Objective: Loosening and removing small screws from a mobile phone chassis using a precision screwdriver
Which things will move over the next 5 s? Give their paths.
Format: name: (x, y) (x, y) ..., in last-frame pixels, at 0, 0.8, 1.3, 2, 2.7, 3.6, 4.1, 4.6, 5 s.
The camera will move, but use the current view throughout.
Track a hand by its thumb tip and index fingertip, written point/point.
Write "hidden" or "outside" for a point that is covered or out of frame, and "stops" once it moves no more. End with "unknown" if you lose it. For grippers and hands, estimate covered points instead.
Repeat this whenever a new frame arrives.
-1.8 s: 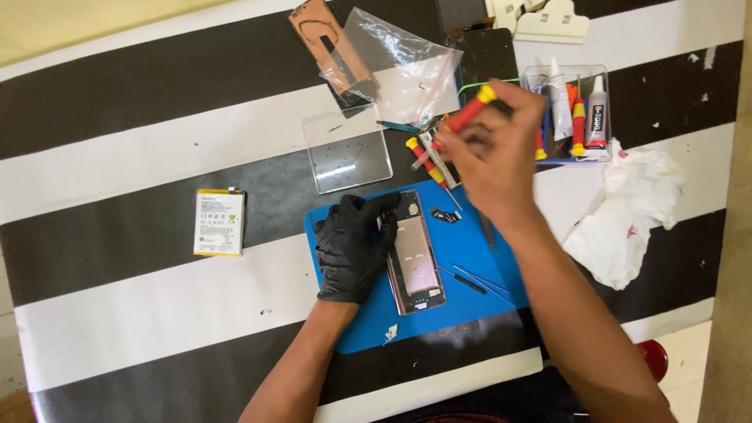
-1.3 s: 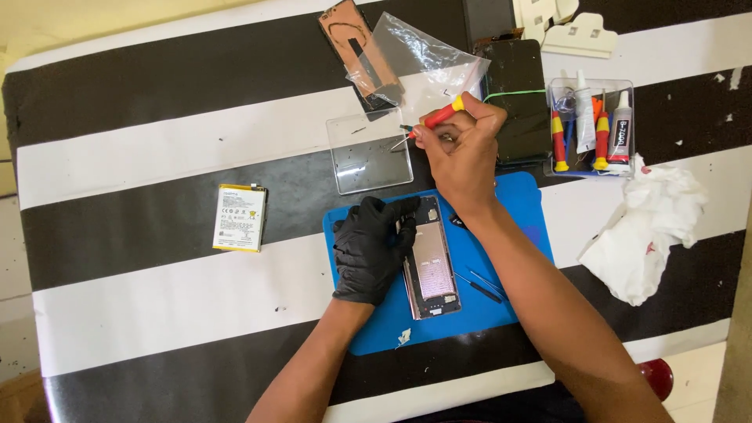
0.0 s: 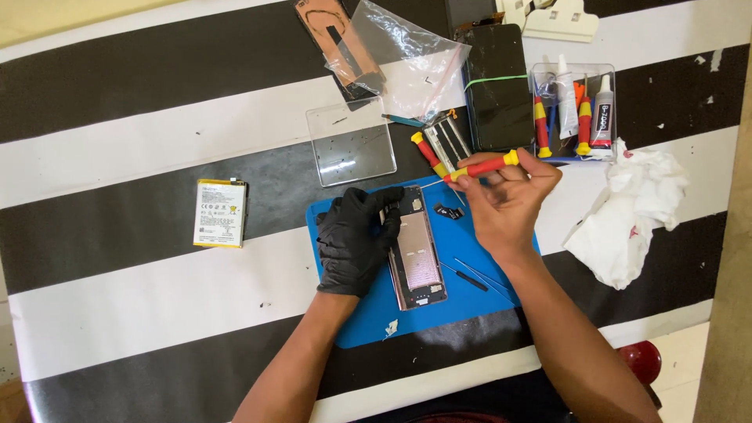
left hand: (395, 211)/(396, 193) (401, 211)/(385, 201) (408, 223)/(378, 192) (397, 217)/(400, 194) (392, 219)/(403, 198) (400, 197)/(390, 187) (413, 209)/(390, 181) (412, 201)/(385, 185) (403, 204)/(392, 179)

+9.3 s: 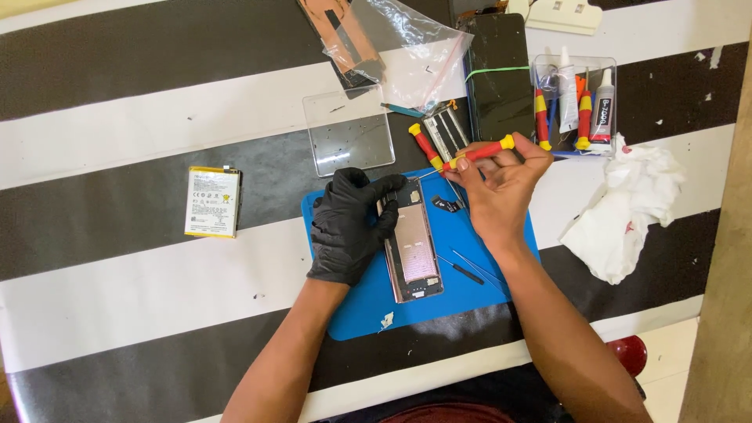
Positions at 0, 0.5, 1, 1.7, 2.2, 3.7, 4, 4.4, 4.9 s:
red and yellow precision screwdriver: (470, 156) (471, 156) (473, 158) (509, 185) (495, 241) stops
metal tweezers: (459, 199) (459, 199) (459, 199) (459, 199) (465, 199) (466, 164) stops
left hand: (411, 205)/(389, 172) (411, 193)/(386, 174) (416, 194)/(384, 169) (415, 205)/(388, 177) (396, 199)/(393, 174) (410, 204)/(390, 183) (413, 204)/(385, 179) (411, 211)/(385, 175) (401, 188)/(376, 161)
right hand: (464, 163)/(515, 135) (464, 162)/(515, 135) (468, 163)/(515, 136) (499, 187)/(525, 143) (476, 220)/(482, 216) (451, 164)/(446, 167) stops

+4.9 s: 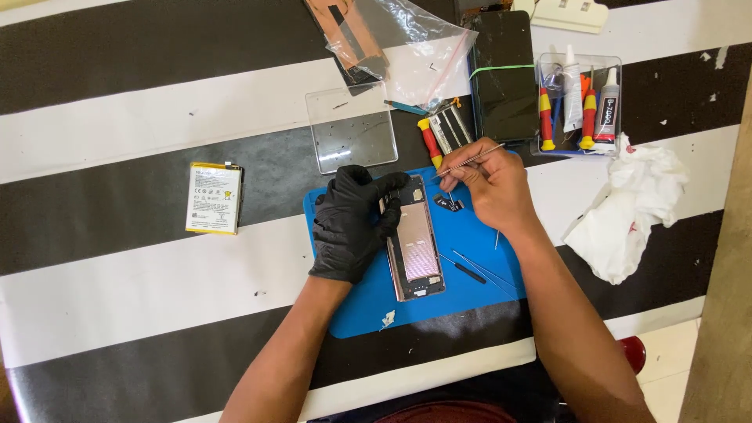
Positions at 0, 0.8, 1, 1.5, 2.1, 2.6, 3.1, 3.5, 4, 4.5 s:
left hand: (405, 185)/(380, 158) (405, 210)/(408, 177) (400, 204)/(400, 187) (405, 196)/(389, 180) (408, 204)/(393, 179) (406, 201)/(396, 179) (411, 208)/(395, 179) (413, 210)/(393, 178) (409, 212)/(392, 177) (404, 203)/(395, 179)
right hand: (456, 164)/(453, 166) (457, 164)/(453, 157) (461, 165)/(458, 155) (456, 166)/(452, 156) (454, 166)/(450, 155) (455, 164)/(451, 153) (453, 166)/(448, 154) (450, 168)/(456, 138) (453, 162)/(464, 128) (451, 162)/(463, 127)

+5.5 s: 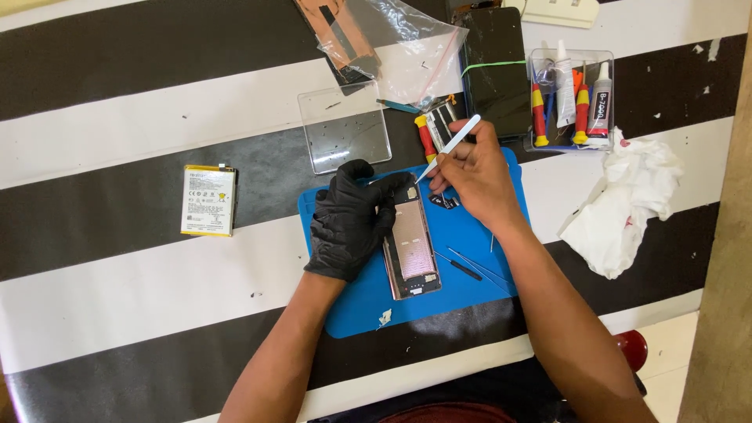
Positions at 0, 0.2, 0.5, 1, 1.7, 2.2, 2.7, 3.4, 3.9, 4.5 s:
metal tweezers: (449, 148) (449, 148) (448, 148) (450, 148) (455, 152) (466, 157) (453, 150) (449, 150) (448, 154) (451, 161)
left hand: (398, 203)/(395, 177) (405, 204)/(389, 170) (400, 208)/(394, 171) (386, 208)/(399, 179) (383, 202)/(395, 175) (389, 204)/(394, 173) (396, 209)/(390, 169) (399, 196)/(378, 159) (407, 206)/(396, 172) (398, 198)/(395, 171)
right hand: (444, 159)/(451, 129) (445, 158)/(450, 129) (443, 158)/(450, 129) (445, 159)/(450, 128) (449, 158)/(454, 139) (461, 161)/(461, 153) (454, 153)/(479, 111) (450, 150)/(466, 114) (449, 152)/(463, 116) (454, 163)/(464, 127)

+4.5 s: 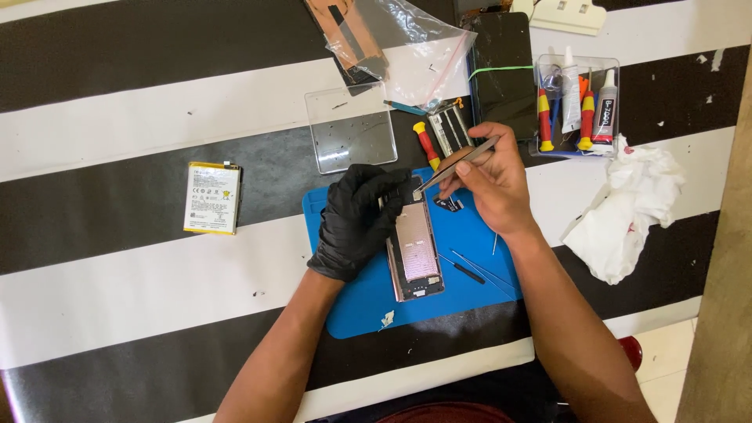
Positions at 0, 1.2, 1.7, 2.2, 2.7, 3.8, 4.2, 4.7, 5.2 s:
metal tweezers: (458, 163) (458, 169) (457, 176) (463, 181) (466, 186) (466, 190) (466, 190) (466, 194) (479, 176)
left hand: (404, 200)/(402, 172) (407, 200)/(399, 179) (404, 201)/(404, 186) (409, 205)/(412, 196) (415, 211)/(414, 195) (416, 220)/(415, 206) (418, 220)/(416, 203) (418, 218)/(411, 189) (403, 197)/(397, 174)
right hand: (462, 165)/(473, 130) (466, 169)/(481, 146) (456, 180)/(471, 168) (460, 180)/(467, 176) (465, 184)/(472, 182) (463, 189)/(469, 189) (460, 190)/(468, 191) (459, 190)/(469, 196) (475, 169)/(486, 177)

